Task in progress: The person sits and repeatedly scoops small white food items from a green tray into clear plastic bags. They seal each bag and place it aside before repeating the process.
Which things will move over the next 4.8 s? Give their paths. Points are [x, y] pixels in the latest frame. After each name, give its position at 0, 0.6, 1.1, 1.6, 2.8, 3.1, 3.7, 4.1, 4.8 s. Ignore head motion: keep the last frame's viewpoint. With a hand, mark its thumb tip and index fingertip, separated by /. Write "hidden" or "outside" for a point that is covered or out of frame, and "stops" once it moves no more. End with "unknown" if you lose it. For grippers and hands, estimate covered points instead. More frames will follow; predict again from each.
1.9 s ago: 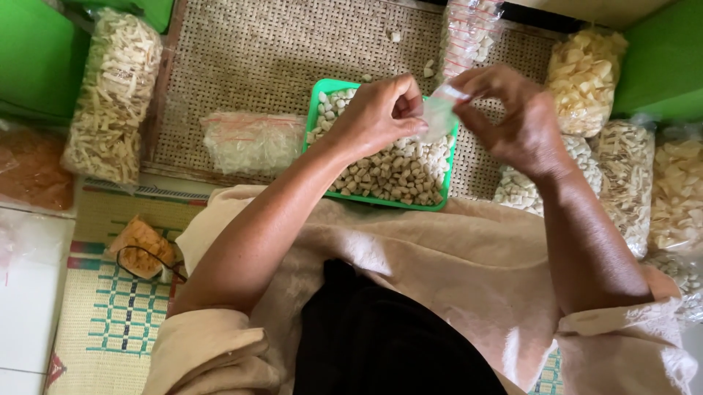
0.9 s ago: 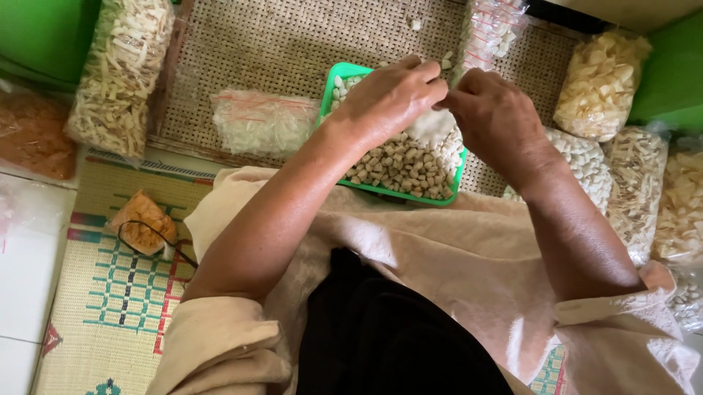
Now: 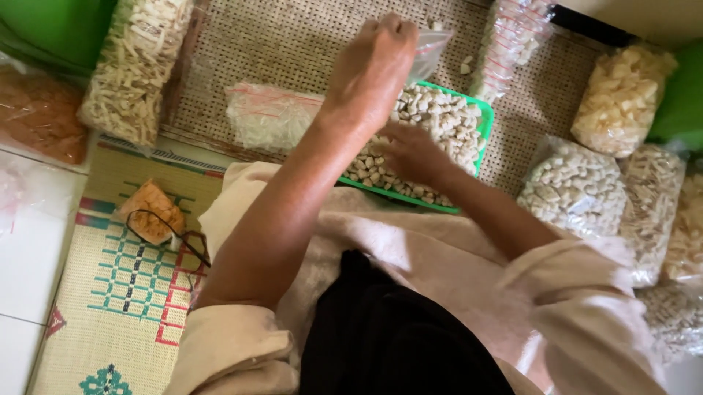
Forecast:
small clear zip bag with red seal: [426, 55] [419, 51] [412, 47] [414, 49] [428, 99] [440, 114] [448, 115] [462, 91] [466, 92]
small white food piece: hidden hidden hidden hidden [475, 84] [456, 97] [451, 107] [454, 106] [446, 108]
left hand: [397, 68]/[403, 31] [386, 71]/[394, 33] [380, 69]/[384, 36] [378, 73]/[386, 38] [406, 106]/[415, 76] [412, 101]/[428, 106] [424, 100]/[434, 110] [439, 79]/[436, 88] [443, 82]/[442, 87]
right hand: [387, 157]/[374, 148] [379, 160]/[365, 152] [384, 137]/[368, 132] [378, 138]/[363, 133] [478, 88]/[479, 79] [465, 99]/[471, 90] [474, 96]/[463, 95] [477, 111]/[483, 92] [451, 123]/[446, 105]

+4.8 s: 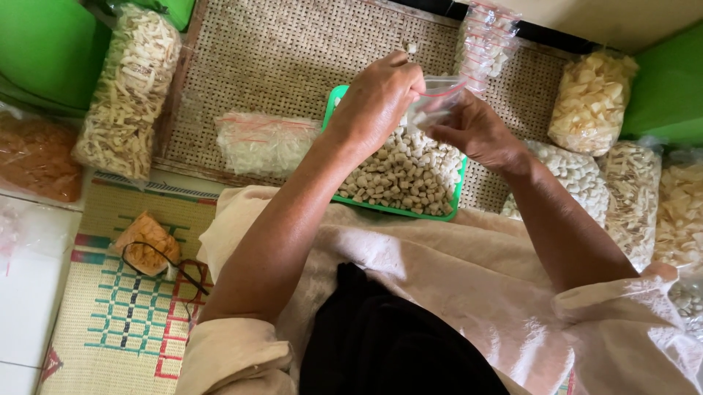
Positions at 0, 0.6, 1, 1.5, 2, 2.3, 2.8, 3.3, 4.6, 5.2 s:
small clear zip bag with red seal: [435, 102] [438, 97] [443, 100] [438, 92] [412, 76] [406, 74] [403, 75] [418, 104] [420, 130] [429, 99]
small white food piece: [418, 117] hidden hidden hidden [403, 102] [395, 99] [393, 101] [404, 124] hidden hidden
left hand: [414, 95]/[413, 99] [415, 95]/[413, 98] [421, 97]/[419, 99] [413, 94]/[414, 93] [386, 73]/[391, 77] [376, 71]/[382, 77] [377, 71]/[380, 78] [394, 103]/[396, 101] [409, 117]/[409, 116] [412, 121]/[409, 114]
right hand: [424, 131]/[418, 115] [427, 124]/[423, 121] [417, 126]/[410, 108] [421, 122]/[418, 121] [382, 145]/[369, 135] [369, 148]/[368, 150] [370, 150]/[364, 150] [463, 79]/[479, 57] [427, 133]/[419, 116] [439, 102]/[422, 92]

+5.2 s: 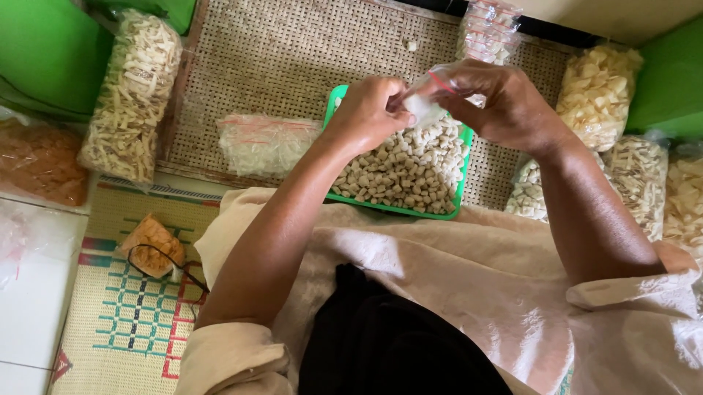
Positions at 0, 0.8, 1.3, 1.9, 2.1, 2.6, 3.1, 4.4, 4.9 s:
small clear zip bag with red seal: [426, 99] [441, 89] [450, 87] [456, 88] [455, 90] [454, 86] [447, 82] [456, 67] [454, 67]
small white food piece: hidden hidden hidden [429, 96] [428, 93] [426, 87] [426, 89] [432, 85] [428, 81]
small white food piece: hidden [433, 112] [437, 114] [441, 116] [440, 117] [436, 113] hidden [450, 104] [450, 96]
left hand: [410, 121]/[407, 114] [413, 109]/[415, 108] [423, 101]/[429, 82] [431, 102]/[435, 87] [432, 107]/[435, 85] [429, 100]/[428, 87] [428, 101]/[424, 88] [443, 118]/[443, 95] [442, 110]/[443, 93]
right hand: [435, 102]/[418, 92] [450, 106]/[443, 95] [453, 120]/[455, 109] [459, 118]/[461, 105] [459, 120]/[461, 107] [449, 116]/[453, 97] [441, 116]/[446, 84] [463, 90]/[466, 69] [469, 95]/[465, 69]

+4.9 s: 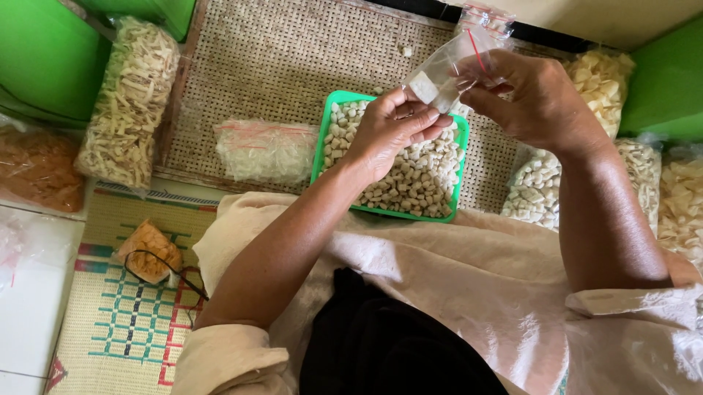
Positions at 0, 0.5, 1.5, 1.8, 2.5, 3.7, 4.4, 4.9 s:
small clear zip bag with red seal: [448, 72] [445, 76] [445, 78] [446, 83] [447, 85] [424, 116] stops
small white food piece: [423, 87] [421, 94] [423, 104] [422, 108] [426, 99] [413, 130] stops
small white food piece: [445, 101] [445, 100] [446, 99] [446, 102] [446, 110] [431, 133] [436, 121] [433, 125]
left hand: [437, 115]/[438, 98] [438, 118]/[437, 106] [444, 125]/[443, 110] [446, 129]/[441, 108] [440, 123]/[449, 104] [400, 101]/[412, 92] [407, 101]/[409, 106] [406, 98]/[411, 103]
right hand: [463, 100]/[459, 75] [460, 99]/[458, 75] [454, 121]/[463, 74] [461, 112]/[463, 86] [474, 93]/[470, 78] [434, 106]/[434, 87] [436, 105]/[437, 80] [438, 107]/[438, 80]

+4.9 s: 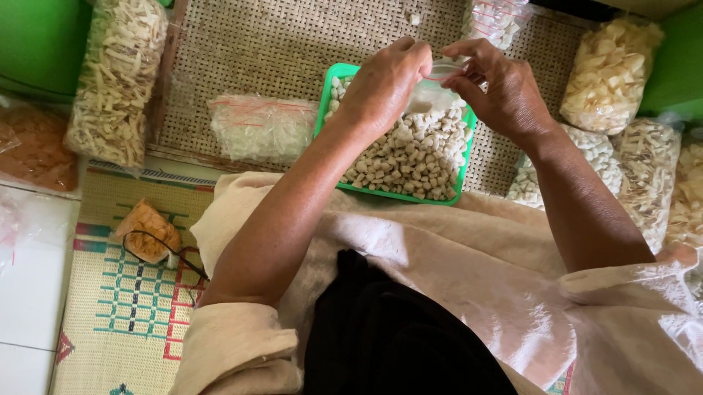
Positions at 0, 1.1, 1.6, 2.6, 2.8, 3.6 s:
small clear zip bag with red seal: [435, 88] [429, 63] [432, 65] [434, 72] [433, 73] [446, 60]
small white food piece: [442, 102] [418, 81] [418, 85] [423, 90] [423, 90] [438, 80]
left hand: [413, 71]/[419, 77] [401, 52]/[407, 58] [404, 54]/[407, 64] [421, 67]/[423, 69] [424, 66]/[423, 64] [419, 52]/[415, 57]
right hand: [448, 82]/[450, 51] [412, 133]/[405, 124] [416, 130]/[409, 122] [436, 47]/[443, 50] [431, 57]/[436, 55] [450, 100]/[446, 76]

